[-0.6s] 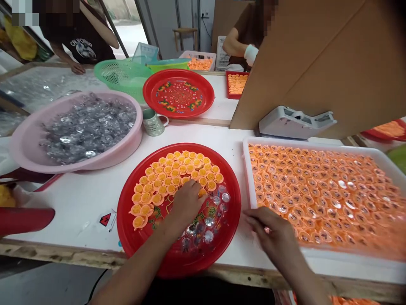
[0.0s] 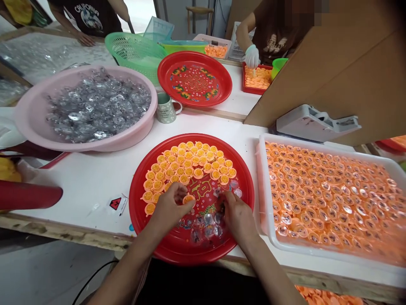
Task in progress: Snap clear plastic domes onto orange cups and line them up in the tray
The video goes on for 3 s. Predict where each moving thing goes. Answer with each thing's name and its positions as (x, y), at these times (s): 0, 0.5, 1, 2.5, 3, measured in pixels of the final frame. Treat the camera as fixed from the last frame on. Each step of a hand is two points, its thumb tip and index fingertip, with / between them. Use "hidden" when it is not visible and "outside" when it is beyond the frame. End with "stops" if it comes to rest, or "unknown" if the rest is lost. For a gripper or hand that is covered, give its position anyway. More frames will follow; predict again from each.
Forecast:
orange cup: (188, 201) (203, 208) (201, 204) (213, 203) (213, 204)
clear plastic dome: hidden (216, 211) (219, 207) (214, 202) (213, 202)
left hand: (194, 199)/(190, 194) (215, 209)/(214, 208) (204, 197)/(207, 196) (212, 198)/(216, 193) (215, 207)/(217, 197)
right hand: (226, 204)/(220, 196) (219, 209)/(215, 206) (221, 208)/(222, 208) (214, 205)/(219, 202) (216, 206)/(218, 210)

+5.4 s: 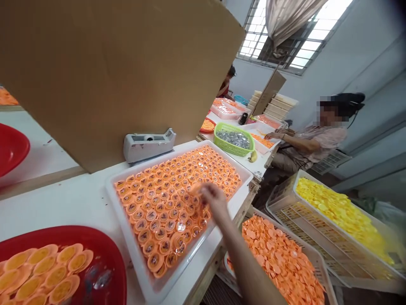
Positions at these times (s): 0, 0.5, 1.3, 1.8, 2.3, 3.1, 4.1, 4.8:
orange cup: (65, 289) outside outside outside outside outside outside outside

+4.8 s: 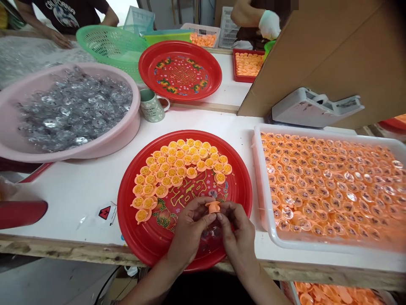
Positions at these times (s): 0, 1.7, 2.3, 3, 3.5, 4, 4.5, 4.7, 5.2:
orange cup: (213, 207) outside outside hidden hidden hidden hidden hidden hidden
orange cup: (192, 173) hidden hidden (191, 204) (190, 210) (197, 210) (208, 214) (211, 208) (213, 210)
clear plastic dome: (213, 204) outside outside hidden hidden hidden hidden hidden hidden
right hand: (222, 213)/(220, 207) outside outside (217, 198)/(210, 194) (214, 206)/(213, 204) (209, 216)/(212, 210) (208, 217)/(213, 213) (209, 215)/(215, 214) (213, 216)/(215, 219)

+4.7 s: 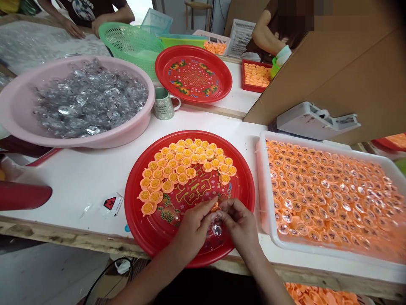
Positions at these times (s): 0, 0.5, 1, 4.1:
orange cup: (224, 179) (224, 179) (224, 179) (201, 191)
left hand: (216, 213)/(221, 198) (217, 216)/(223, 199) (218, 217)/(225, 204) (219, 193)/(209, 183)
right hand: (216, 211)/(221, 211) (220, 212)/(221, 215) (218, 213)/(224, 215) (328, 217)/(324, 209)

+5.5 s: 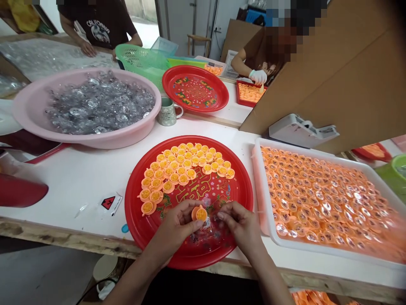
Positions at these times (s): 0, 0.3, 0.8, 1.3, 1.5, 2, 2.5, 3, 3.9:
orange cup: (200, 214) (211, 220) (215, 224) (218, 228) (217, 228) (219, 224) (221, 223) (222, 225) (222, 228)
clear plastic dome: (218, 215) (226, 213) (217, 223) (219, 227) (218, 228) (219, 222) (221, 220) (222, 222) (222, 224)
left hand: (207, 219)/(205, 205) (219, 227)/(215, 212) (225, 233)/(223, 213) (226, 237)/(226, 213) (222, 236)/(224, 213) (217, 233)/(222, 213) (222, 233)/(225, 213) (225, 233)/(227, 218) (225, 234)/(223, 221)
right hand: (219, 212)/(217, 212) (227, 212)/(230, 213) (222, 224)/(218, 215) (226, 231)/(228, 230) (224, 227)/(224, 228) (223, 228)/(224, 231) (227, 227)/(227, 228) (227, 231)/(228, 232) (230, 235)/(227, 225)

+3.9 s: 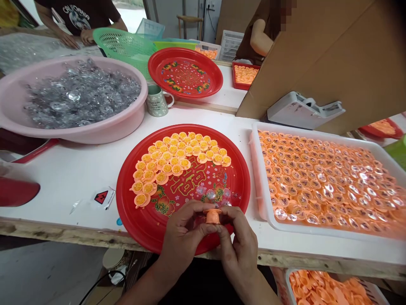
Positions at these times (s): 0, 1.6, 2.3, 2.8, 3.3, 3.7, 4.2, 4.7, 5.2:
orange cup: (213, 216) outside hidden hidden hidden hidden hidden hidden hidden
orange cup: (142, 199) (142, 199) (162, 205) (179, 210) (173, 206) (196, 214) (197, 216) (196, 218) (198, 214)
clear plastic dome: (213, 213) outside hidden hidden hidden hidden hidden hidden hidden
clear plastic dome: hidden hidden hidden hidden (213, 197) (207, 210) (212, 214) (214, 214) (200, 212)
right hand: (221, 223)/(218, 213) outside unknown

